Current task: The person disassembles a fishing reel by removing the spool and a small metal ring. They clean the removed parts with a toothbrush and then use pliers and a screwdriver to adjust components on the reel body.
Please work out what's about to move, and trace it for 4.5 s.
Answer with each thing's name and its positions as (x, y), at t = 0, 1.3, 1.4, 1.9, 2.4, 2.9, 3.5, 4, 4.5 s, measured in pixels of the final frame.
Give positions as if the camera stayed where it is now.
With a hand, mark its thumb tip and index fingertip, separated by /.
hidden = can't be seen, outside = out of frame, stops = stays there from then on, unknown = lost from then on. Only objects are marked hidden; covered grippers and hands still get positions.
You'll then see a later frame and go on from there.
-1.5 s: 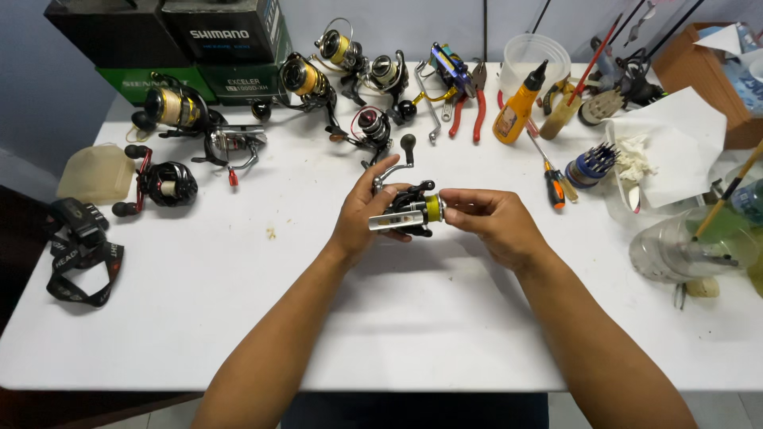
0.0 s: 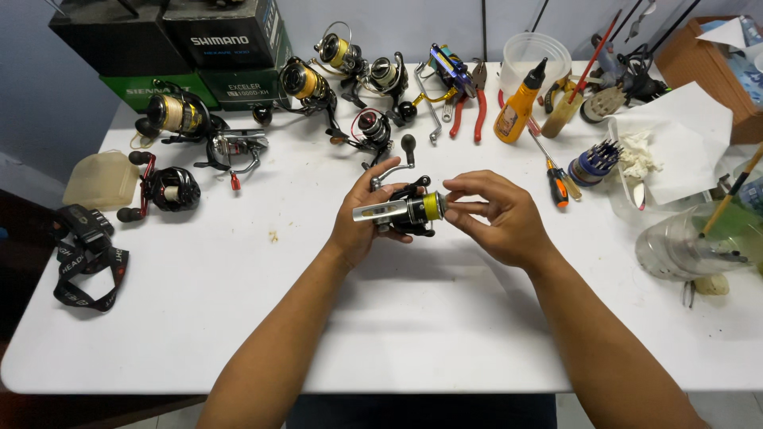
right hand: (447, 217)/(445, 186) (455, 189)/(446, 206) (449, 197)/(445, 207) (450, 211)/(444, 207) (452, 206)/(447, 204) (446, 214)/(439, 198) (453, 198)/(451, 187) (446, 209)/(445, 197) (453, 204)/(449, 179)

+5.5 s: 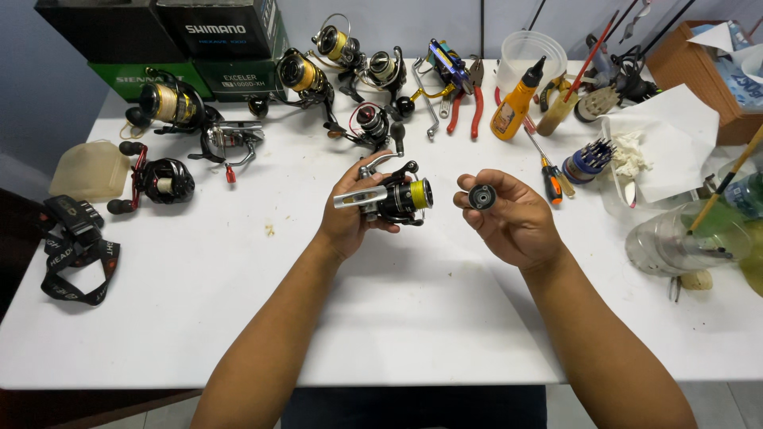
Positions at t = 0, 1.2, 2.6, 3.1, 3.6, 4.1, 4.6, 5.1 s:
black and silver spinning reel body: (387, 200) (392, 220) (392, 209) (399, 207) (400, 213) (397, 213) (393, 207) (403, 214)
black spool with yellow line: (418, 194) (422, 221) (421, 206) (431, 203) (433, 206) (432, 206) (424, 205) (436, 212)
small round drag knob: (482, 197) (463, 221) (468, 184) stops
left hand: (380, 172)/(390, 152) (397, 197)/(400, 177) (392, 197)/(390, 158) (403, 196)/(398, 155) (412, 215)/(396, 153) (413, 225)/(412, 190) (405, 221)/(403, 192) (418, 229)/(415, 199)
right hand: (489, 197)/(478, 173) (461, 251)/(463, 203) (469, 188)/(469, 175) (424, 222)/(432, 178) (427, 222)/(434, 186) (429, 224)/(433, 189) (462, 201)/(465, 162) (434, 233)/(436, 186)

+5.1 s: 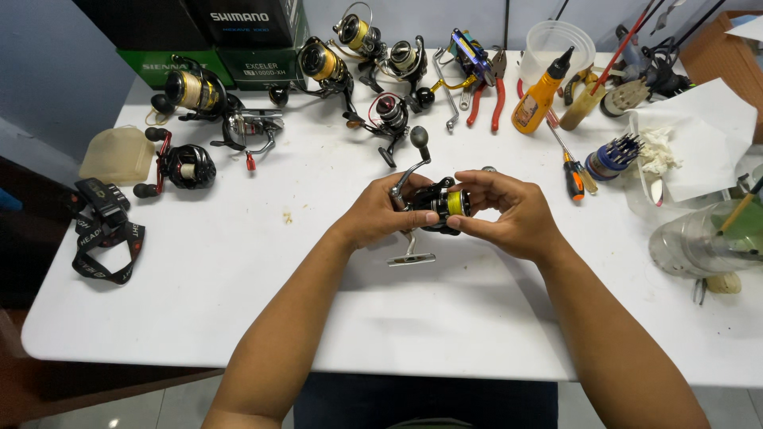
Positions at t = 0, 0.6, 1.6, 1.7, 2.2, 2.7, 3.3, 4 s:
black and silver spinning reel body: (421, 205) (419, 205) (416, 208) (416, 208) (416, 208) (413, 223) (412, 223) (438, 221)
black spool with yellow line: (454, 204) (455, 205) (453, 206) (453, 205) (454, 204) (442, 232) (443, 233) (474, 211)
left hand: (436, 221)/(433, 190) (432, 221)/(434, 190) (434, 213)/(437, 191) (435, 211)/(437, 189) (436, 210)/(437, 189) (424, 235)/(439, 202) (423, 236)/(439, 206) (453, 241)/(448, 209)
right hand: (452, 225)/(455, 177) (451, 227)/(457, 177) (449, 214)/(459, 186) (450, 213)/(459, 186) (452, 212)/(460, 187) (433, 237)/(442, 203) (430, 242)/(442, 209) (460, 214)/(467, 198)

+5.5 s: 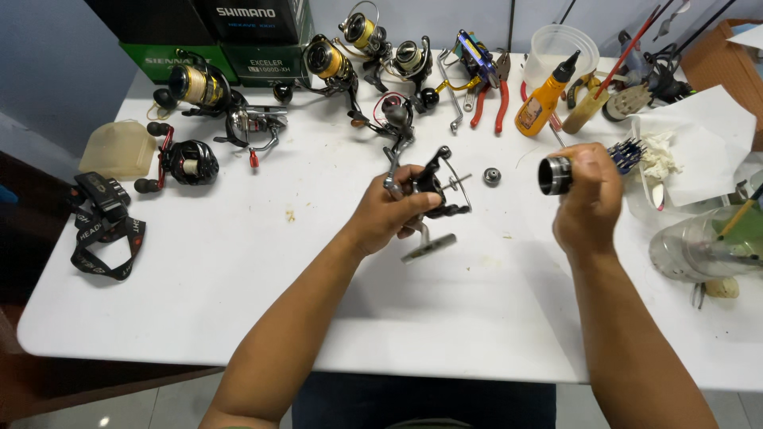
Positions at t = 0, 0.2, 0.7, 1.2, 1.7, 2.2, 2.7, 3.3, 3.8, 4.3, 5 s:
black and silver spinning reel body: (420, 195) (418, 192) (420, 204) (400, 200) (381, 203) (379, 204) (377, 200) (369, 192) stops
black spool with yellow line: (557, 175) (546, 180) (541, 181) (541, 191) (524, 173) (515, 184) (465, 168) (436, 172) stops
small round drag knob: (491, 176) (491, 176) (491, 176) (491, 176) (491, 176) (491, 176) (491, 176) (491, 176) (497, 174) (528, 177) (493, 181)
pink and white toothbrush: (657, 194) (657, 194) (657, 194) (657, 194) (657, 194) (657, 194) (657, 194) (657, 194) (657, 194) (657, 194) (715, 156)
left hand: (439, 203)/(437, 191) (431, 201)/(430, 184) (435, 218)/(439, 186) (410, 224)/(415, 183) (386, 219)/(381, 186) (384, 213)/(376, 187) (379, 206)/(370, 170) (369, 184)/(352, 158) (352, 170)/(341, 152) (532, 179)/(522, 155) (503, 179)/(499, 173)
right hand: (572, 154)/(541, 164) (576, 157)/(542, 165) (565, 156)/(523, 172) (560, 165)/(509, 162) (548, 176)/(526, 147) (483, 191)/(515, 157) (444, 174)/(465, 149) (502, 163)/(496, 144) (489, 187)/(497, 153) (518, 177)/(540, 153) (660, 179)/(663, 155)

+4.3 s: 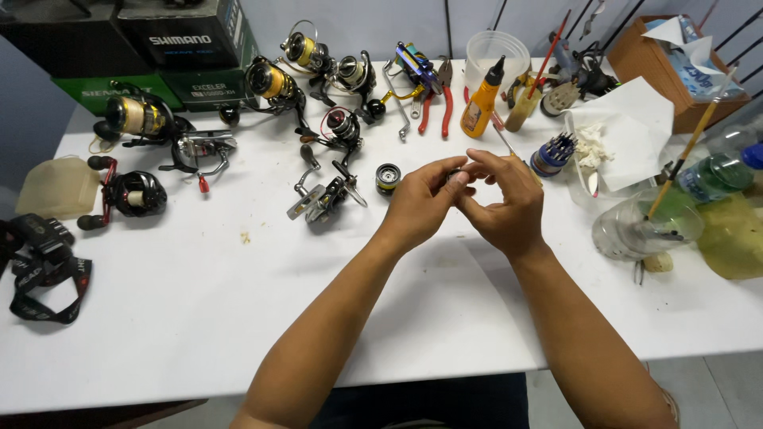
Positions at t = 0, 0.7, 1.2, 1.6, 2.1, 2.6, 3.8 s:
small round drag knob: (461, 175) (437, 180) (437, 185) (432, 170) (411, 158) (427, 172) (432, 201)
pink and white toothbrush: (593, 182) (636, 141) (668, 110) (626, 62) (447, 165) (489, 157) (463, 183)
left hand: (468, 176)/(460, 154) (446, 177)/(444, 172) (442, 177)/(447, 169) (417, 167)/(439, 156) (392, 155)/(413, 138) (416, 167)/(431, 150) (428, 212)/(434, 187)
right hand: (455, 175)/(471, 151) (589, 165)/(591, 143) (705, 82)/(710, 66) (669, 101)/(675, 103) (476, 181)/(468, 163) (494, 164)/(486, 156) (468, 192)/(467, 185)

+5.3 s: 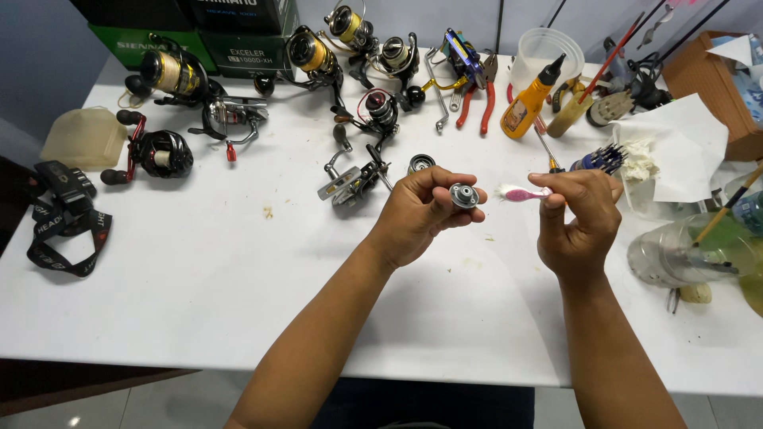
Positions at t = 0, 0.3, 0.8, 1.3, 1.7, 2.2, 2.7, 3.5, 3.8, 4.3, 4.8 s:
small round drag knob: (464, 195) (467, 195) (475, 205) (475, 204) (478, 203) (470, 195) (461, 192) (476, 198) (474, 202) (475, 208) (480, 208)
pink and white toothbrush: (539, 193) (512, 195) (553, 190) (550, 205) (533, 184) (546, 146) (646, 155) (556, 162) (509, 219) (528, 212) (528, 200)
left hand: (444, 195)/(469, 183) (450, 193)/(473, 178) (460, 201)/(483, 185) (460, 194)/(487, 184) (467, 197)/(487, 189) (460, 187)/(478, 179) (454, 181)/(468, 180) (469, 196)/(481, 186) (465, 188)/(478, 185) (468, 191)/(485, 191) (472, 199)/(486, 184)
right hand: (552, 195)/(533, 181) (528, 201)/(518, 180) (555, 196)/(544, 169) (554, 215)/(513, 188) (533, 188)/(526, 184) (551, 172)/(541, 156) (634, 174)/(643, 145) (585, 173)/(578, 158) (523, 212)/(499, 202) (527, 201)/(532, 212) (494, 215)/(499, 202)

